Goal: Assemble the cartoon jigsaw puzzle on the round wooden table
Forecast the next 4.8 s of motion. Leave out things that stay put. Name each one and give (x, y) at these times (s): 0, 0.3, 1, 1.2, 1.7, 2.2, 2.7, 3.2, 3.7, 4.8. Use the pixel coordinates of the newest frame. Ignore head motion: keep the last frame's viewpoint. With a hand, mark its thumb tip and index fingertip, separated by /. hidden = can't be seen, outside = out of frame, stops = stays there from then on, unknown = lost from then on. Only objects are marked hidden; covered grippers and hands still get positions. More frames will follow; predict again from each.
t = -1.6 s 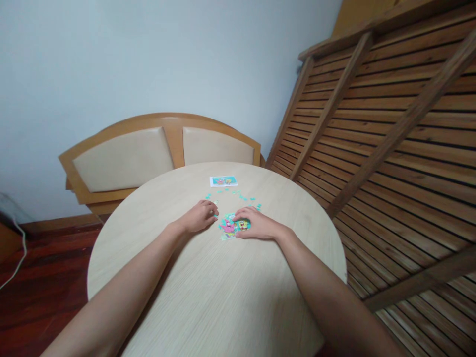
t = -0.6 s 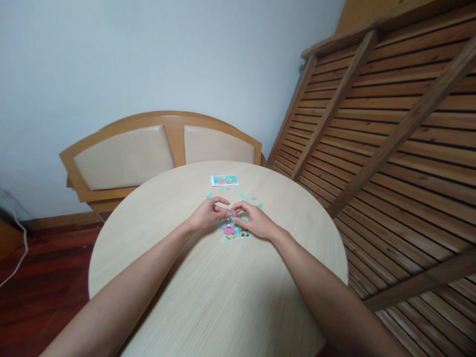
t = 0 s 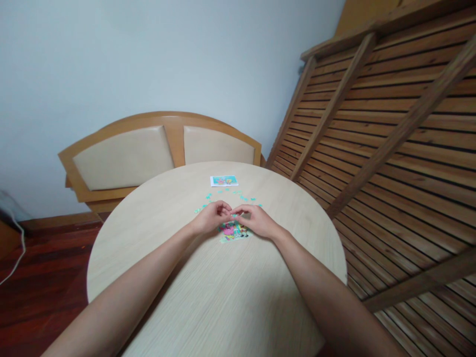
small turquoise jigsaw piece: (231, 213) (241, 209) (242, 219) (241, 221) (241, 221) (241, 221) (241, 222) (241, 222) (241, 222) hidden
left hand: (237, 219)/(231, 213) (233, 234)/(235, 223) (234, 240)/(239, 228) stops
right hand: (235, 218)/(229, 214) (243, 211)/(240, 209) (242, 220)/(242, 221) (241, 221)/(242, 222) (241, 222)/(241, 222) (242, 222)/(241, 223) (242, 223)/(241, 224) (242, 223)/(242, 225) (246, 216)/(245, 217) (266, 210)/(266, 210)

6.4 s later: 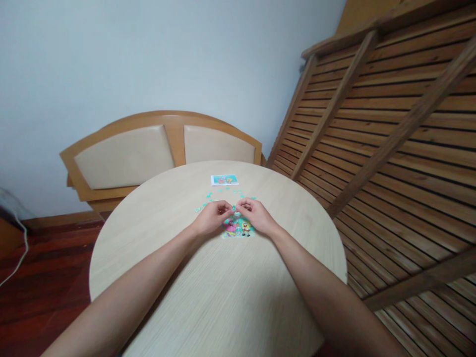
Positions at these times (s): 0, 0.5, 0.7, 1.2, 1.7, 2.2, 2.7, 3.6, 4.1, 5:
small green-blue jigsaw piece: (234, 208) (229, 213) (226, 217) (222, 226) (224, 230) stops
left hand: (235, 211)/(233, 215) (228, 210)/(230, 212) (225, 214)/(229, 217) (222, 223)/(225, 225) (223, 227)/(227, 228) (224, 226)/(226, 228) (223, 226)/(226, 228) (224, 226)/(226, 227) (223, 224)/(224, 223) (209, 209)/(212, 204)
right hand: (234, 208)/(236, 209) (233, 222)/(233, 218) (231, 232)/(229, 218) stops

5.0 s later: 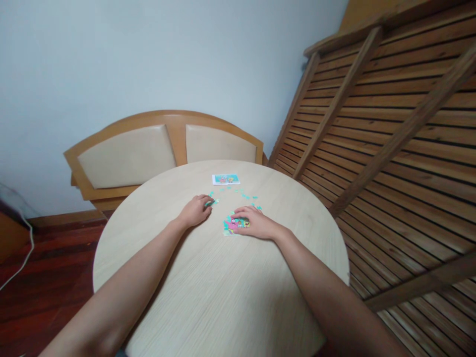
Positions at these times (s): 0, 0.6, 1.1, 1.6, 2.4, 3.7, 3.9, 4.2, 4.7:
small turquoise jigsaw piece: (213, 202) (215, 209) (221, 214) (226, 217) (233, 212) (233, 213) (233, 213) (233, 212) (229, 215)
left hand: (210, 207)/(214, 203) (216, 211)/(219, 212) (219, 216)/(223, 216) (225, 217)/(227, 218) (234, 215)/(231, 214) (235, 214)/(230, 216) (235, 214)/(231, 216) (233, 215)/(229, 215) (227, 216)/(227, 214)
right hand: (233, 233)/(230, 219) (233, 233)/(230, 219) (234, 234)/(230, 220) (233, 234)/(230, 221) (236, 216)/(235, 214) (234, 220)/(233, 214) stops

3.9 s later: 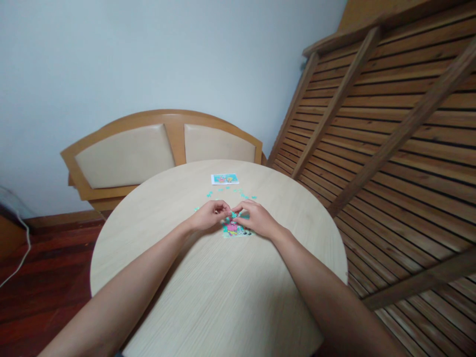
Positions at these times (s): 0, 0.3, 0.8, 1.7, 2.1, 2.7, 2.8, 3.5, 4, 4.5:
small turquoise jigsaw piece: (232, 213) (232, 212) (228, 215) (225, 218) stops
left hand: (233, 214)/(229, 216) (232, 216)/(228, 215) (226, 217)/(226, 214) (222, 218)/(226, 219) (222, 218)/(226, 219) (222, 218)/(226, 219) (222, 218)/(226, 219) (223, 219)/(224, 220) (223, 218)/(224, 219) (201, 204)/(201, 203)
right hand: (234, 220)/(232, 215) (233, 220)/(232, 214) (234, 220)/(235, 219) (234, 226)/(230, 223) stops

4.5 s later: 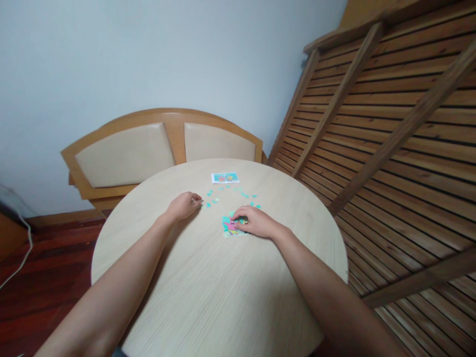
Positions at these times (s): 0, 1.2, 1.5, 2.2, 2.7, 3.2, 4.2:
partly assembled cartoon jigsaw puzzle: (239, 226) (239, 226) (239, 226) (238, 223) (238, 224) (240, 222) (230, 214)
small turquoise jigsaw piece: (203, 206) (203, 206) (204, 205) (211, 206) (230, 211) (244, 204) (246, 215)
left hand: (201, 202)/(201, 202) (197, 205)/(197, 206) (203, 206)/(202, 207) (209, 207)/(210, 208) (232, 214)/(229, 212) (240, 238)/(248, 224) (231, 226)/(236, 216)
right hand: (234, 226)/(231, 223) (234, 226)/(231, 223) (233, 226)/(230, 223) (233, 224)/(230, 221) (234, 217)/(228, 213) (248, 206)/(242, 204) (245, 217)/(247, 216)

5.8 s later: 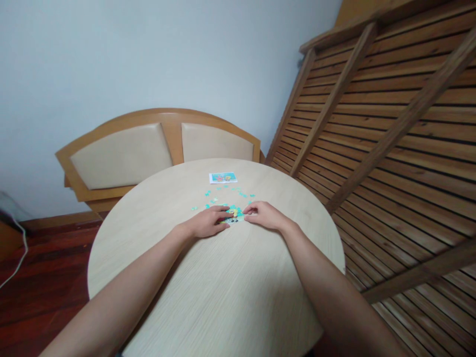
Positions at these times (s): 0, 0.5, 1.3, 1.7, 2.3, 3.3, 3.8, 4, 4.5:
partly assembled cartoon jigsaw puzzle: (228, 214) (229, 215) (231, 221) (231, 220) (232, 223) (232, 227) stops
small pale green jigsaw piece: (195, 208) (195, 208) (194, 206) (196, 207) (206, 204) (222, 213) (227, 212) (229, 209) (237, 211)
left hand: (230, 227)/(235, 216) (228, 226)/(235, 217) (194, 203)/(192, 204) (195, 208)/(195, 209) (205, 204)/(205, 207) (222, 211)/(220, 215) (227, 212)/(225, 216) (232, 212)/(229, 216) (233, 227)/(235, 217)
right hand: (245, 218)/(243, 215) (245, 220)/(243, 214) (241, 227)/(239, 214) (241, 227)/(237, 213) (239, 233)/(233, 215) (233, 237)/(228, 214) (232, 217)/(227, 210) (234, 214)/(228, 209) (239, 213)/(236, 212)

